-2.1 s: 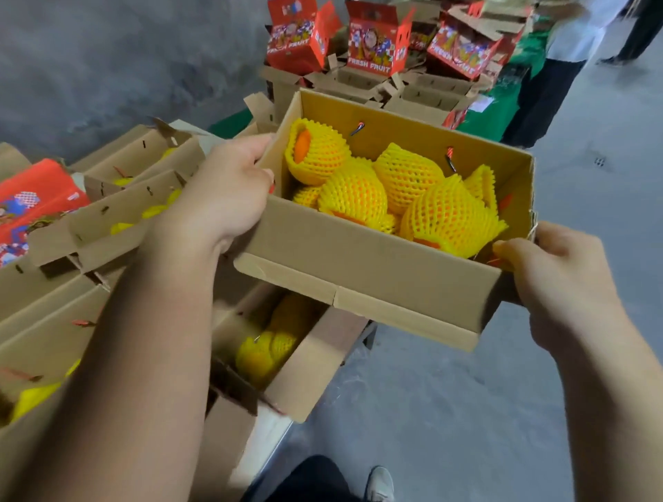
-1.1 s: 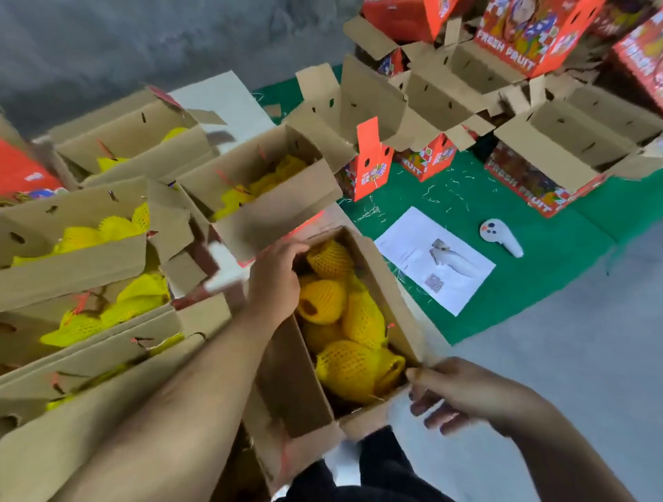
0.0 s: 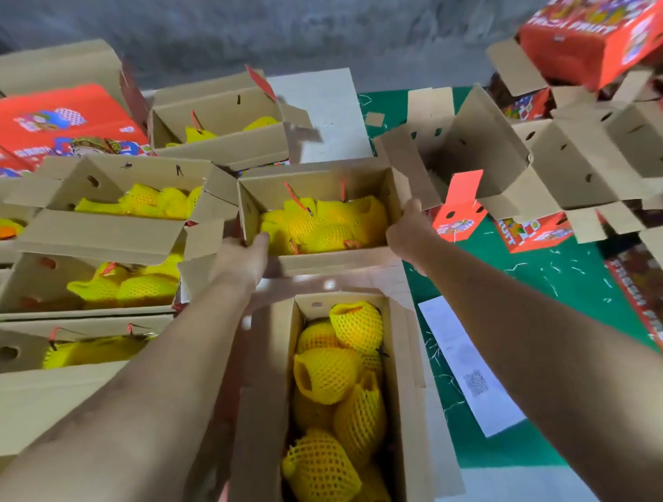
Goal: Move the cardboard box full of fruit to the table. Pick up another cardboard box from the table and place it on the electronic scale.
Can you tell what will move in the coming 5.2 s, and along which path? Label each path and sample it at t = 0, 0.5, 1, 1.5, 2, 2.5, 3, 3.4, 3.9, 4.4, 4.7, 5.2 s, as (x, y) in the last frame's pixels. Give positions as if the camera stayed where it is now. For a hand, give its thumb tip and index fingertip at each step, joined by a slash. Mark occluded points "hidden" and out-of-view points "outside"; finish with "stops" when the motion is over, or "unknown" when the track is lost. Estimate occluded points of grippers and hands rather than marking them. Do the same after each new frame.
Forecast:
open cardboard fruit box: (321, 219) (351, 224) (229, 181) outside hidden outside outside outside outside stops
left hand: (264, 235)/(251, 249) (261, 248)/(272, 239) (34, 260)/(43, 257) unknown
right hand: (397, 230)/(399, 213) (432, 237)/(432, 235) (402, 167)/(408, 185) outside unknown

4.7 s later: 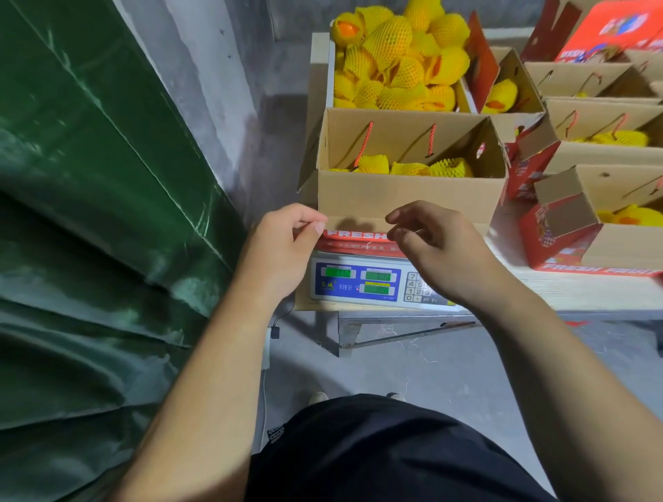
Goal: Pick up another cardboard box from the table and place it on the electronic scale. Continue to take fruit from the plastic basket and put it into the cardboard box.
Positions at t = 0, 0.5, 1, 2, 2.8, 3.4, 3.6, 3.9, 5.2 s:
fruit in yellow foam net: hidden hidden hidden (364, 125) (352, 69) (335, 108) (330, 127) (345, 116) hidden
fruit in yellow foam net: hidden hidden hidden (434, 100) (411, 118) (376, 190) (369, 200) (394, 184) (377, 156)
left hand: (316, 221)/(324, 221) (316, 212)/(327, 208) (368, 94)/(383, 86) (404, 128)/(387, 96) (396, 20)/(419, 48) (370, 108)/(358, 116) (365, 129)/(358, 139) (372, 125)/(342, 119) (334, 185)/(341, 121)
right hand: (400, 228)/(388, 219) (379, 219)/(365, 209) (421, 121)/(409, 109) (430, 89)/(443, 59) (404, 81)/(413, 42) (358, 149)/(345, 126) (353, 165)/(340, 141) (382, 133)/(365, 122) (343, 138)/(339, 128)

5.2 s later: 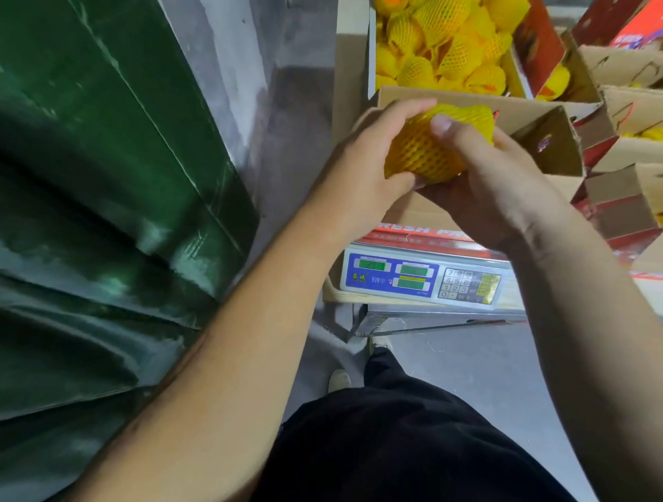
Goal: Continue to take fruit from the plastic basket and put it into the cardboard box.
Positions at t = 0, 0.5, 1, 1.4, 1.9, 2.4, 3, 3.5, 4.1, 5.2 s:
fruit in yellow foam net: (435, 143) (454, 142) stops
fruit in yellow foam net: hidden hidden hidden hidden hidden (412, 82) (418, 80) (458, 18) hidden (519, 144)
fruit in yellow foam net: hidden hidden hidden hidden hidden (465, 59) (481, 42) outside (586, 108) (553, 66)
left hand: (409, 177)/(427, 103) (416, 132)/(422, 104) (416, 138)/(419, 120) (436, 117)/(442, 101) (500, 35)/(498, 29) (433, 115)/(432, 75) (438, 62)/(414, 41) outside (489, 75)/(489, 71) (409, 141)/(421, 126)
right hand: (433, 123)/(422, 111) (449, 168)/(487, 108) (430, 149)/(438, 117) (437, 127)/(436, 109) (512, 44)/(501, 33) (460, 86)/(464, 43) (479, 43)/(477, 39) outside (585, 74)/(597, 67) (541, 30)/(565, 22)

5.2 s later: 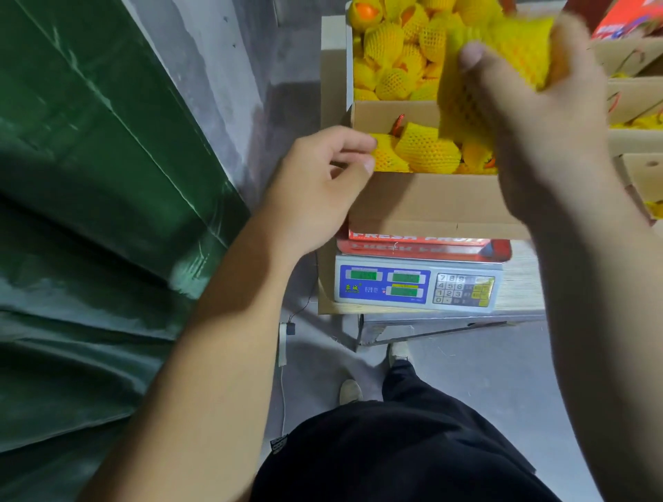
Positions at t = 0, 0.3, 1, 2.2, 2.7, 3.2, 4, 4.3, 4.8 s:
fruit in yellow foam net: (492, 78) (418, 134) (410, 165) stops
fruit in yellow foam net: hidden hidden hidden (421, 90) (425, 91) (395, 9) (475, 111) (503, 148) (503, 148)
fruit in yellow foam net: hidden hidden (441, 43) (441, 43) (441, 43) (436, 49) (447, 59) (386, 92) (370, 110)
left hand: (366, 158)/(377, 143) (339, 133)/(358, 123) (365, 162)/(372, 155) (417, 87)/(413, 75) (450, 85)/(411, 77) (415, 6)/(370, 1) (438, 114)/(419, 87) (384, 147)/(375, 121) (355, 148)/(343, 106)
right hand: (467, 48)/(495, 36) (399, 156)/(426, 105) (372, 172)/(377, 134) (434, 104)/(429, 76) (432, 59)/(431, 63) (428, 70)/(445, 34) (447, 39)/(427, 49) (362, 104)/(369, 79) (347, 133)/(350, 107)

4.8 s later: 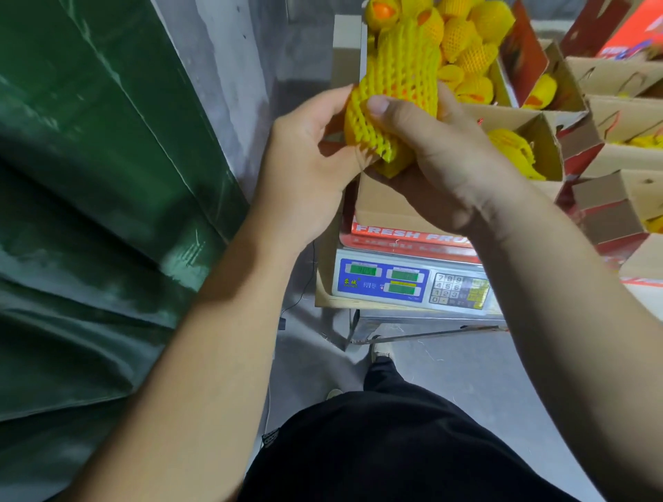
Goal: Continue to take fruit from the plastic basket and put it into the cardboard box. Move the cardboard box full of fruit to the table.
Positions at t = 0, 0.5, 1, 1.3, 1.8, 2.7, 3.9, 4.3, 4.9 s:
open cardboard fruit box: (456, 176) (456, 176) (456, 176) (449, 175) (436, 186) outside outside outside outside
fruit in yellow foam net: (394, 98) (421, 88) outside (476, 27) (476, 27) hidden hidden hidden hidden
left hand: (376, 134)/(367, 92) (405, 113)/(403, 87) (394, 98)/(388, 72) (389, 130)/(378, 94) (372, 143)/(389, 136) (625, 192)/(641, 193) outside outside outside
right hand: (369, 119)/(372, 95) (425, 79)/(418, 72) (488, 5)/outside (544, 63)/(556, 42) (533, 157)/(524, 160) outside outside outside outside

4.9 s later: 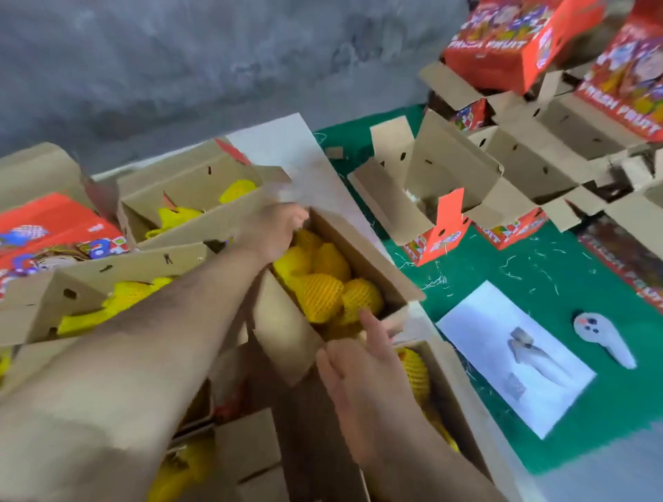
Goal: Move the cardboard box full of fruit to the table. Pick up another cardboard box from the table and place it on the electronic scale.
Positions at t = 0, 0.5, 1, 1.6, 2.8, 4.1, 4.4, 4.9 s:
open cardboard fruit box: (197, 471) (197, 471) (197, 471) outside outside hidden hidden hidden
left hand: (291, 221)/(301, 219) (277, 314)/(289, 297) outside outside outside unknown
right hand: (336, 342)/(340, 315) (337, 326)/(341, 305) (236, 449)/(229, 416) outside outside unknown

